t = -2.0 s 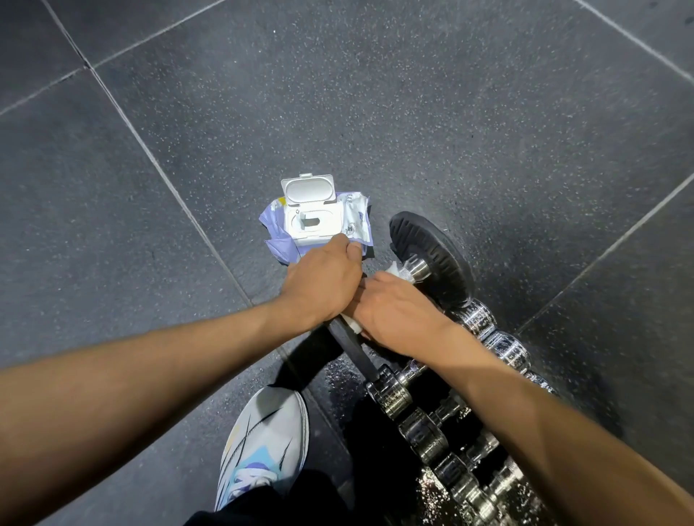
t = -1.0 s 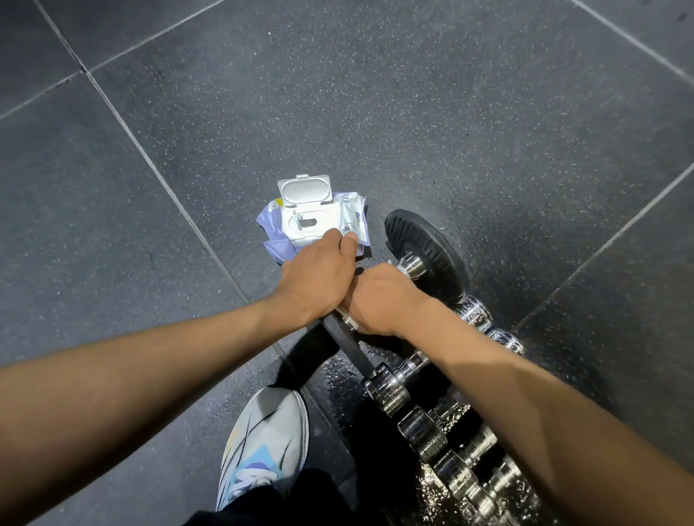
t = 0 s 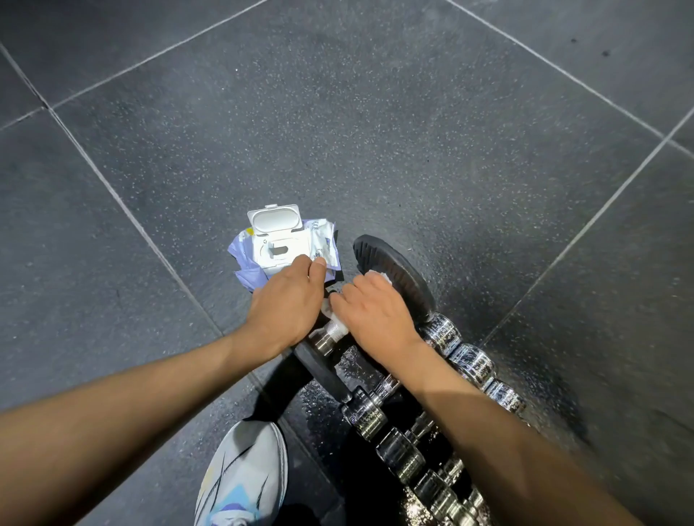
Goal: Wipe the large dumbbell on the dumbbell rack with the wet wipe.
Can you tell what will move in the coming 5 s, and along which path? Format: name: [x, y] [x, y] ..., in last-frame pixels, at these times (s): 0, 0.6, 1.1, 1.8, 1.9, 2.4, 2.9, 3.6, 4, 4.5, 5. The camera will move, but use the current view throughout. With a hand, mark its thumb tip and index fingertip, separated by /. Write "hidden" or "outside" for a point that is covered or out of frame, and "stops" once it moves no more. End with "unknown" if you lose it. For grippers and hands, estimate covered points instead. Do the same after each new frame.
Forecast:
white wet wipe: [343, 319] [357, 302] [343, 319] [356, 305] [361, 295] [369, 339] [351, 299] [353, 316] [350, 322] [339, 326] [351, 322]
left hand: [316, 257]/[311, 278] [321, 258]/[316, 284] [319, 257]/[316, 281] [308, 263]/[313, 276] [315, 260]/[317, 277] [320, 259]/[317, 282] [314, 256]/[312, 275] [320, 267]/[317, 283] [322, 263]/[318, 283] [326, 260]/[316, 286] [327, 266]/[320, 287]
right hand: [359, 298]/[350, 312] [343, 332]/[332, 340] [350, 318]/[348, 318] [358, 315]/[346, 317] [367, 318]/[346, 306] [371, 334]/[362, 321] [365, 296]/[345, 274] [366, 304]/[347, 290] [366, 307]/[338, 302] [339, 311]/[323, 307] [359, 329]/[345, 324]

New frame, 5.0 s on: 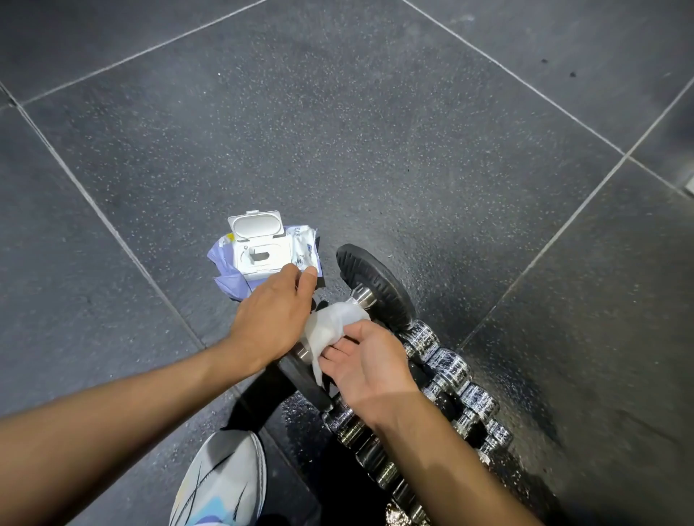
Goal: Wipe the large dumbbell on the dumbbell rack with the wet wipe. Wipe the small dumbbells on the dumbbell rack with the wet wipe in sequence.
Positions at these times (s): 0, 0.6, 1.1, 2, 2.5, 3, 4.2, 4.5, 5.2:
white wet wipe: [332, 329] [336, 312] [323, 333] [331, 350] [468, 316] [364, 394] [344, 427] [339, 434] [362, 441]
right hand: [339, 336]/[326, 330] [330, 302]/[324, 300] [282, 338]/[298, 326] [320, 363]/[322, 349] [472, 330]/[464, 328] [374, 418]/[357, 381] [344, 478]/[331, 446] [334, 491]/[331, 453] [361, 469]/[361, 451]

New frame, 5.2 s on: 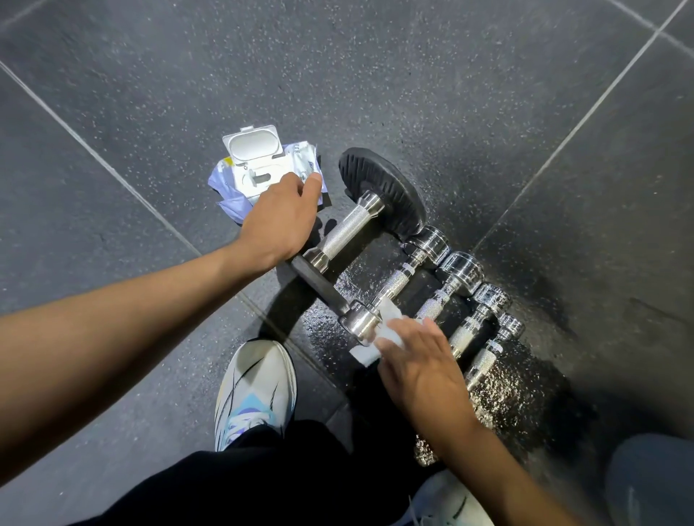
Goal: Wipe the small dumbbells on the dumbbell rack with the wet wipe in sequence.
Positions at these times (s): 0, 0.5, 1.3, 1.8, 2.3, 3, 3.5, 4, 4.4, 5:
white wet wipe: [380, 336] [373, 324] [382, 325] [383, 316] [364, 329] [356, 303] [349, 305] [350, 296] [356, 309] [398, 268]
left hand: [313, 173]/[307, 201] [312, 168]/[304, 200] [312, 167]/[303, 201] [306, 162]/[302, 200] [298, 158]/[299, 198] [301, 158]/[299, 197] [304, 159]/[303, 198] [308, 161]/[304, 200] [306, 160]/[302, 201] [315, 165]/[305, 205]
right hand: [381, 359]/[380, 346] [381, 340]/[374, 326] [390, 320]/[381, 334] [397, 316]/[383, 318] [362, 338]/[352, 346] [353, 340]/[342, 328] [348, 349]/[332, 310] [344, 336]/[329, 300] [355, 345]/[352, 343] [407, 295]/[387, 268]

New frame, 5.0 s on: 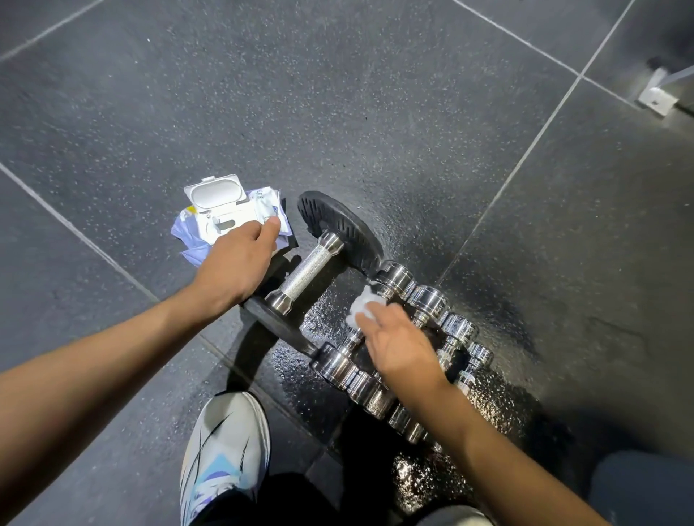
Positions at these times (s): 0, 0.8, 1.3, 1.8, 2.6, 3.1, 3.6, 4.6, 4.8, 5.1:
white wet wipe: [365, 307] [372, 301] [341, 339] [372, 300] [438, 298] [442, 296] [445, 304] [436, 304] [422, 312] [409, 309]
left hand: [274, 214]/[269, 252] [282, 219]/[276, 254] [280, 217]/[272, 254] [278, 215]/[271, 253] [305, 255]/[286, 254] [358, 320]/[338, 280] [366, 334]/[344, 280] [356, 320]/[333, 274] [354, 317]/[333, 273] [352, 312]/[331, 274]
right hand: [376, 333]/[355, 307] [393, 312]/[384, 305] [360, 344]/[341, 342] [386, 316]/[370, 287] [464, 311]/[451, 294] [443, 319]/[429, 309] [444, 301]/[442, 296] [420, 318]/[438, 331] [412, 334]/[412, 342] [406, 326]/[405, 311]

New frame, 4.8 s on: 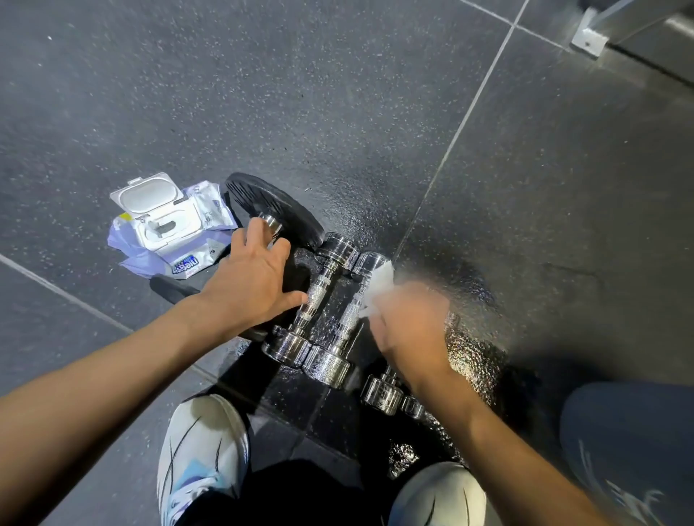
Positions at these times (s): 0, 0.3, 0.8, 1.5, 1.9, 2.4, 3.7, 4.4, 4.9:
white wet wipe: [378, 285] [365, 284] [362, 291] [329, 372] [330, 373] [351, 345] [343, 356] [317, 364] [322, 363]
left hand: [310, 301]/[282, 260] [307, 297]/[280, 261] [307, 295]/[281, 264] [303, 293]/[282, 272] [304, 295]/[283, 273] [310, 304]/[290, 272] [317, 305]/[297, 279] stops
right hand: [371, 308]/[373, 316] [363, 301]/[362, 287] [374, 310]/[365, 284] [334, 401]/[326, 387] [334, 401]/[329, 385] [352, 370]/[352, 357] [327, 395]/[346, 358] [303, 370]/[325, 335] [308, 387]/[327, 355]

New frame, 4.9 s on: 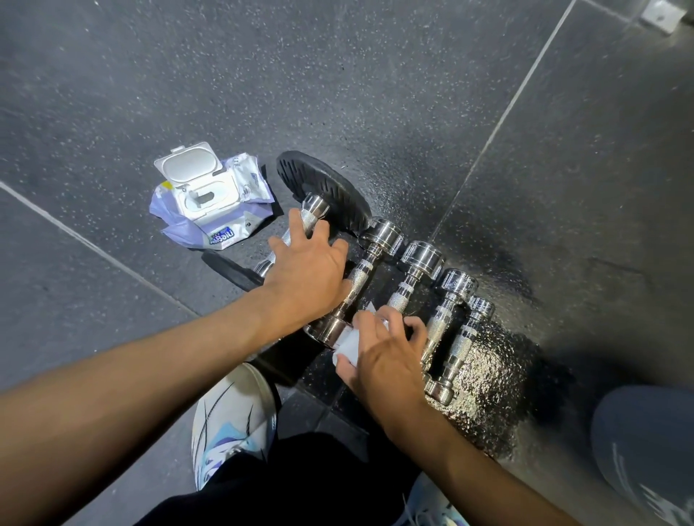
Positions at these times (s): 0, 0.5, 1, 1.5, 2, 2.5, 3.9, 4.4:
white wet wipe: [352, 342] [352, 339] [415, 277] [409, 259] [403, 286] [385, 322] [447, 297] [446, 271]
left hand: [348, 282]/[330, 256] [348, 282]/[329, 254] [351, 280]/[331, 250] [351, 281]/[330, 257] [352, 283]/[331, 258] [351, 282]/[332, 255] [396, 337]/[397, 318] [404, 348]/[410, 331]
right hand: [338, 363]/[358, 334] [340, 361]/[353, 325] [432, 278]/[422, 263] [421, 259]/[417, 259] [428, 307]/[416, 295] [403, 322]/[395, 333] [455, 321]/[438, 297] [462, 280]/[459, 275]

